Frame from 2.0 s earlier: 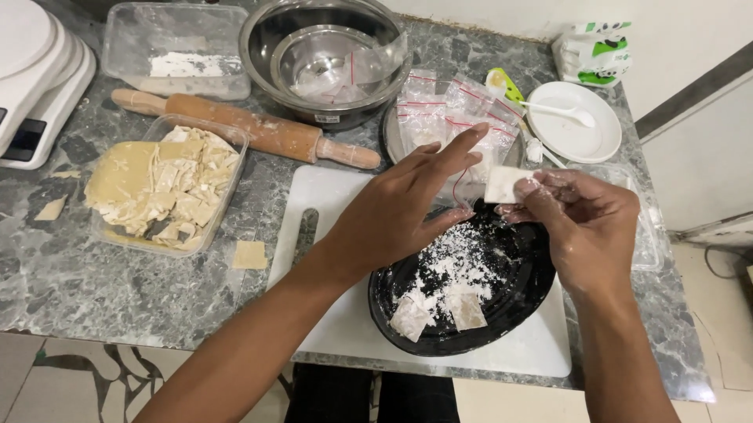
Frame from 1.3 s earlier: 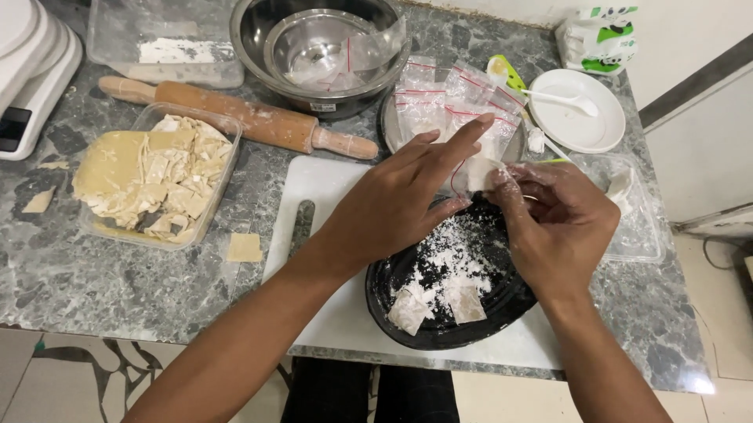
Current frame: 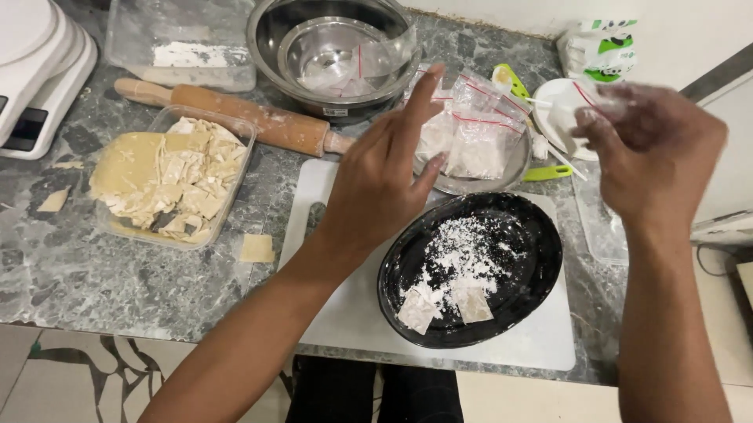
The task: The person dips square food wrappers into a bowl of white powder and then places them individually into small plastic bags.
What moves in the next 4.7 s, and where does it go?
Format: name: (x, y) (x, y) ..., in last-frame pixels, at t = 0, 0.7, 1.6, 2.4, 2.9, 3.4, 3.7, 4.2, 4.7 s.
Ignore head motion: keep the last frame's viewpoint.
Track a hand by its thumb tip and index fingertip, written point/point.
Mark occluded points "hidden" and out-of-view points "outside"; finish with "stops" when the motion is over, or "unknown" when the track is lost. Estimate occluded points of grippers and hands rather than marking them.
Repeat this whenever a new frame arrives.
small clear zip bag with red seal: (385, 56) (367, 55) (385, 19) (430, 162) (434, 168) (446, 166) (453, 175) (445, 161) (433, 149)
left hand: (443, 152)/(429, 80) (452, 188)/(456, 159) (442, 165)/(443, 137) (471, 183)/(434, 91) (475, 182)/(445, 100) (479, 185)/(455, 107) (474, 202)/(471, 119) (474, 186)/(461, 111) (458, 165)/(442, 96)
right hand: (574, 112)/(594, 95) (387, 45)/(380, 18) (395, 7)/outside (451, 138)/(464, 139) (460, 146)/(466, 153) (519, 161)/(473, 162) (507, 174)/(468, 170) (520, 167)/(486, 156) (473, 313)/(475, 289)

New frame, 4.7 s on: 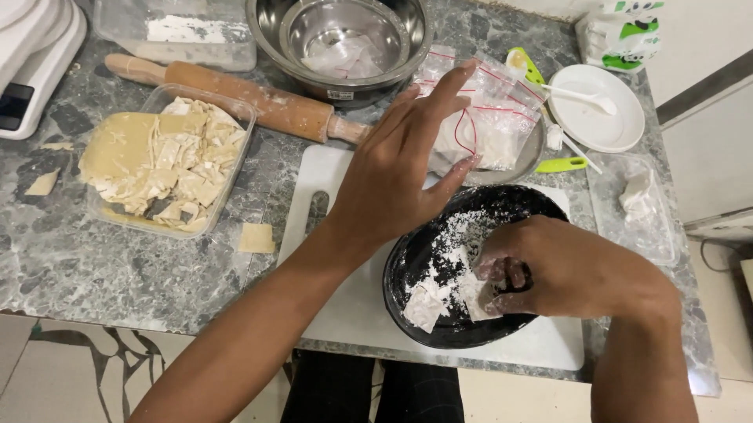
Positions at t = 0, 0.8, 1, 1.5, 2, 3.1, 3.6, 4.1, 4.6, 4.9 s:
square powdered wrapper: (479, 298) (482, 292) (484, 292) (481, 225) (452, 242) (470, 227) (472, 221) (469, 221) (481, 223) (483, 232)
right hand: (483, 311)/(486, 285) (481, 297)/(488, 278) (479, 295)/(491, 274) (493, 234)/(482, 220) (452, 251)/(451, 240) (462, 241)/(455, 219) (461, 227)/(464, 239) (473, 230)/(452, 223) (475, 244)/(466, 214) (474, 226)/(462, 221)

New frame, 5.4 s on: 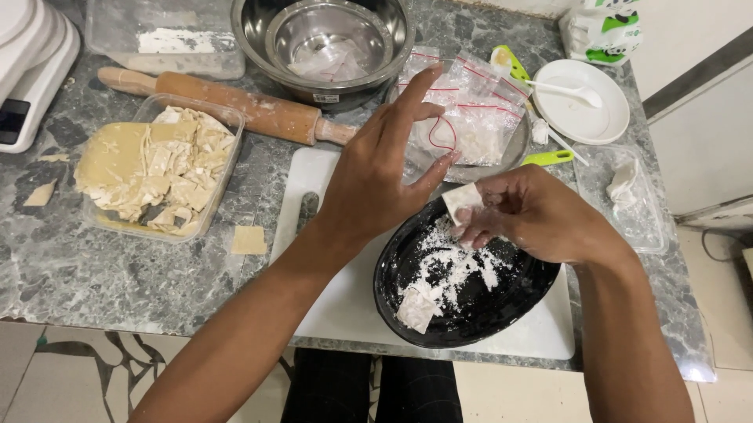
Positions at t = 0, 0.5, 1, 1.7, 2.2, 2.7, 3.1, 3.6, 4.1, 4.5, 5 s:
small clear zip bag with red seal: (431, 136) (431, 135) (430, 135) (432, 138) (433, 138) (433, 139) (433, 138) (433, 138) (433, 138) (432, 139) (450, 156)
square powdered wrapper: (462, 202) (457, 213) (463, 198) (462, 218) (460, 219) (462, 220) (461, 221) (456, 226) (461, 230) (455, 232) (505, 162)
left hand: (454, 152)/(431, 76) (456, 151)/(431, 76) (456, 152)/(431, 77) (456, 156)/(434, 78) (455, 152)/(436, 79) (457, 153)/(435, 79) (457, 154)/(436, 78) (457, 154)/(434, 78) (457, 156)/(435, 80) (456, 154)/(435, 79) (471, 182)/(464, 100)
right hand: (460, 221)/(458, 233) (456, 225)/(478, 238) (469, 209)/(457, 202) (464, 215)/(442, 207) (457, 213)/(435, 202) (463, 216)/(445, 206) (460, 215)/(445, 208) (465, 220)/(447, 223) (449, 240)/(450, 239) (452, 242)/(457, 244) (511, 165)/(511, 146)

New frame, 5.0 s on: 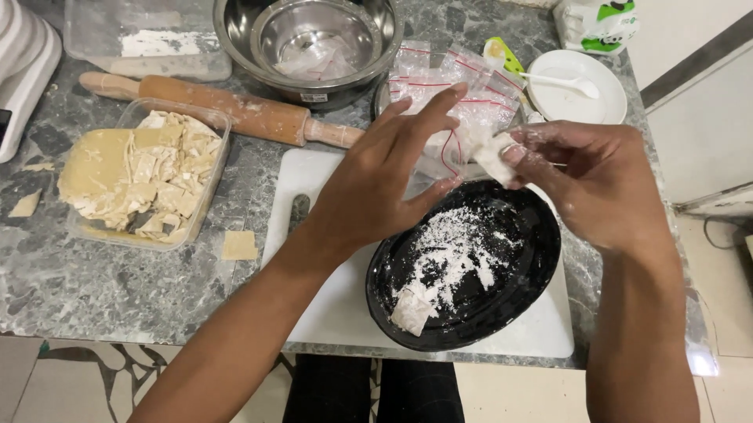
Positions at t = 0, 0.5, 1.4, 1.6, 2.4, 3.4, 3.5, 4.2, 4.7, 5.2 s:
small clear zip bag with red seal: (440, 155) (448, 168) (450, 158) (447, 159) (464, 127) hidden hidden hidden hidden hidden
square powdered wrapper: (498, 159) (477, 164) (456, 156) hidden hidden hidden hidden hidden hidden hidden
small clear zip bag with red seal: hidden hidden hidden hidden hidden (333, 55) (331, 54) outside (464, 151) (452, 183)
left hand: (463, 181)/(452, 97) (461, 190)/(472, 117) (458, 178)/(467, 106) (467, 180)/(463, 100) (434, 141)/(402, 56) (431, 157)/(423, 141) (429, 159)/(423, 143) (426, 140)/(419, 95) (447, 197)/(467, 100) (455, 221)/(482, 125)
right hand: (505, 162)/(504, 143) (488, 164)/(494, 149) (470, 156)/(484, 117) (452, 165)/(464, 116) (470, 142)/(505, 72) (354, 54)/(333, 43) (346, 47)/(341, 53) outside (487, 147)/(473, 117) (472, 165)/(467, 125)

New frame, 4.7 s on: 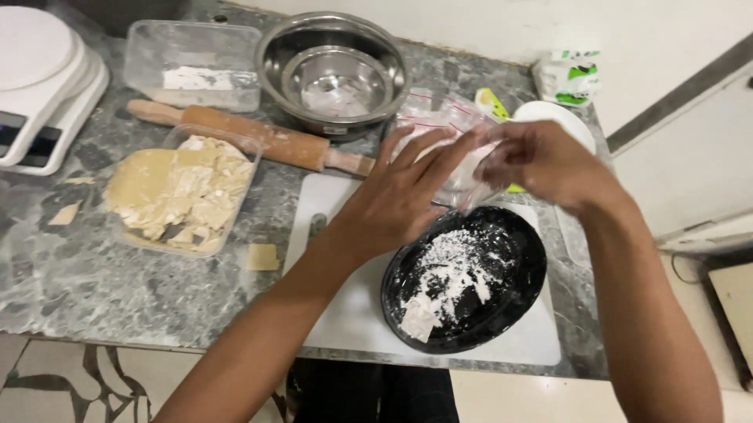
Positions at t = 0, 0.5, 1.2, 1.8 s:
small clear zip bag with red seal: (466, 179) (457, 204) (465, 211) (461, 199)
left hand: (450, 218)/(472, 137) (457, 238)/(484, 157) (474, 246)/(493, 170) (478, 211)/(488, 163)
right hand: (485, 176)/(473, 152) (473, 191)/(468, 157) (483, 203)/(477, 166) (481, 200)/(482, 163)

